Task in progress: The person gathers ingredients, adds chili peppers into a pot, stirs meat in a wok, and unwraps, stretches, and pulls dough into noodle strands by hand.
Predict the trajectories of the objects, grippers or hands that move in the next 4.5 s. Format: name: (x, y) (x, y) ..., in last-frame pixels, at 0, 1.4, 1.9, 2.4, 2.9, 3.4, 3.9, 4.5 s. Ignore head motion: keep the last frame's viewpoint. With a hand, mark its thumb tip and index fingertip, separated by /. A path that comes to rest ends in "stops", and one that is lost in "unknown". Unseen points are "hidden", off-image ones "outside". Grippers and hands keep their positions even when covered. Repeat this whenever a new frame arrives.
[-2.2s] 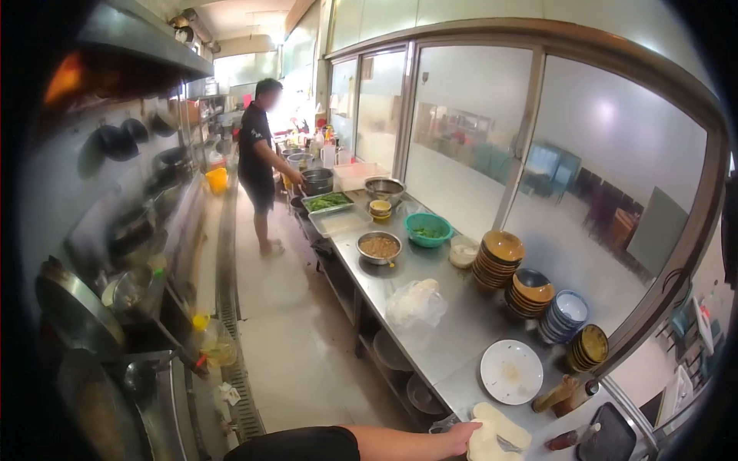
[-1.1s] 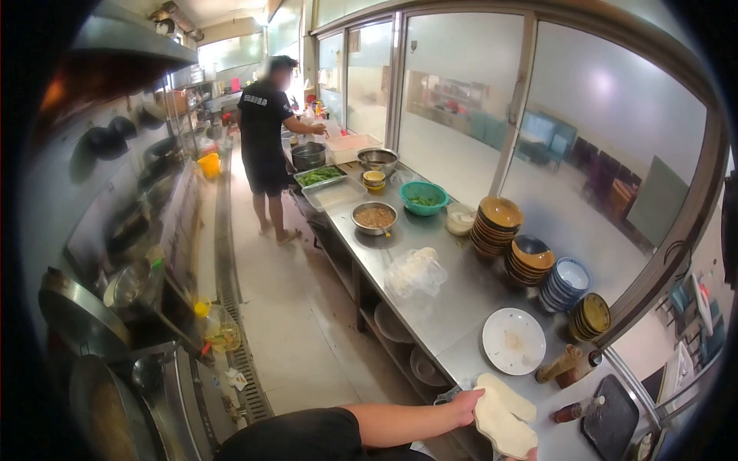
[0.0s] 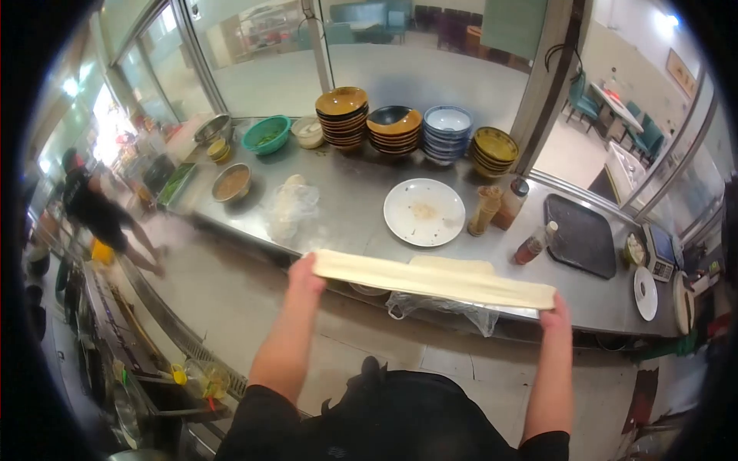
pale noodle dough strip: (432, 281) (408, 284) (405, 288) (406, 292) (390, 351) (443, 29) (377, 311) (358, 319)
left hand: (313, 252)/(320, 249) (237, 228)/(245, 225) (212, 218)/(219, 217) (191, 206)/(194, 204) (160, 206)/(162, 206) (182, 159)/(180, 166) (151, 163)/(149, 163) (149, 153)/(148, 160)
right hand: (558, 290)/(550, 286) (598, 299)/(593, 296) (622, 307)/(617, 305) (647, 325)/(642, 323) (670, 352)/(665, 347) (666, 324)/(657, 325) (679, 317)/(673, 317) (677, 325)/(667, 326)

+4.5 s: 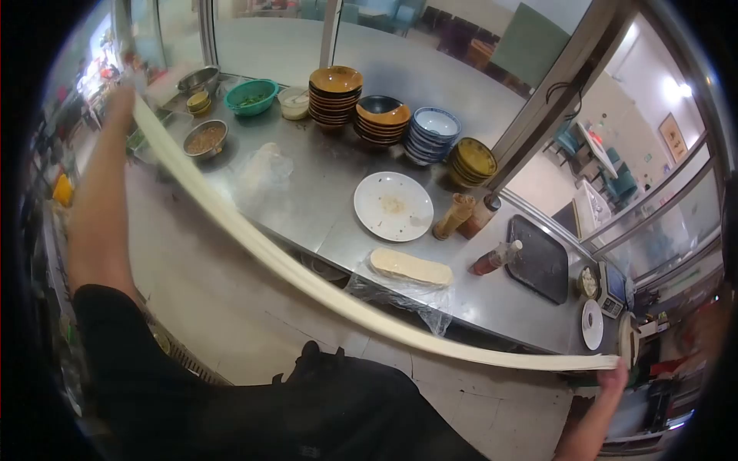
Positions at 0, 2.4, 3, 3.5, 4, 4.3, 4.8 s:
pale noodle dough strip: (337, 302) (336, 205) (400, 293) (413, 300) (421, 295) (420, 297) (410, 316)
left hand: (135, 88)/(131, 96) (376, 35)/(355, 48) (371, 292)/(360, 266) (403, 334)/(401, 308) (407, 309)/(403, 302) (404, 310)/(403, 299) (406, 304)/(397, 297)
right hand: (623, 356)/(613, 355) (372, 323)/(366, 315) (404, 306)/(408, 289) (421, 304)/(418, 293) (443, 302)/(429, 285) (447, 308)/(427, 290) (453, 312)/(412, 307)

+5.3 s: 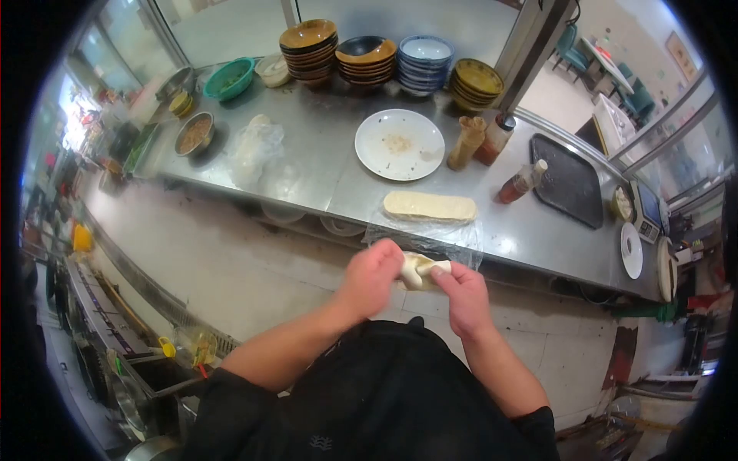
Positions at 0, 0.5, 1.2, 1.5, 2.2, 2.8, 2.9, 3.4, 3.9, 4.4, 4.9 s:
pale noodle dough strip: (421, 270) (410, 279) (437, 294) (428, 283) (428, 280) (348, 243) (344, 234) (450, 273) (430, 279) (405, 255) (464, 302)
left hand: (402, 259)/(400, 264) (339, 232)/(333, 212) (426, 281)/(437, 294) (430, 297)/(436, 290) (431, 290)/(426, 286) (152, 94)/(169, 73) (142, 67)/(159, 47) (437, 278)/(454, 265) (326, 218)/(342, 213) (185, 106)/(195, 96) (437, 289)/(458, 245)
right hand: (444, 267)/(427, 266) (511, 301)/(500, 296) (452, 289)/(441, 277) (444, 293)/(439, 282) (439, 292)/(438, 287) (529, 347)/(531, 349) (538, 347)/(539, 350) (478, 292)/(478, 285) (536, 306)/(540, 301) (577, 336)/(574, 330) (515, 324)/(512, 316)

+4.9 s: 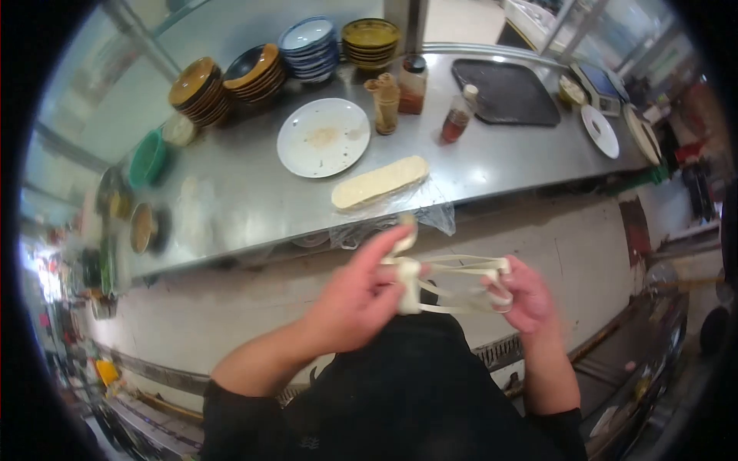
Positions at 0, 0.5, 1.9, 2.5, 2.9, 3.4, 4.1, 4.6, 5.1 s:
pale noodle dough strip: (438, 282) (524, 312) (673, 337) (683, 386) hidden hidden hidden hidden hidden
left hand: (398, 289)/(401, 232) (486, 278)/(498, 261) (670, 331)/(671, 336) (669, 376)/(672, 380) (656, 404)/(660, 410) (638, 407)/(636, 417) (641, 410)/(638, 415) unknown
right hand: (506, 275)/(501, 268) (557, 330)/(562, 319) (675, 332)/(673, 339) unknown

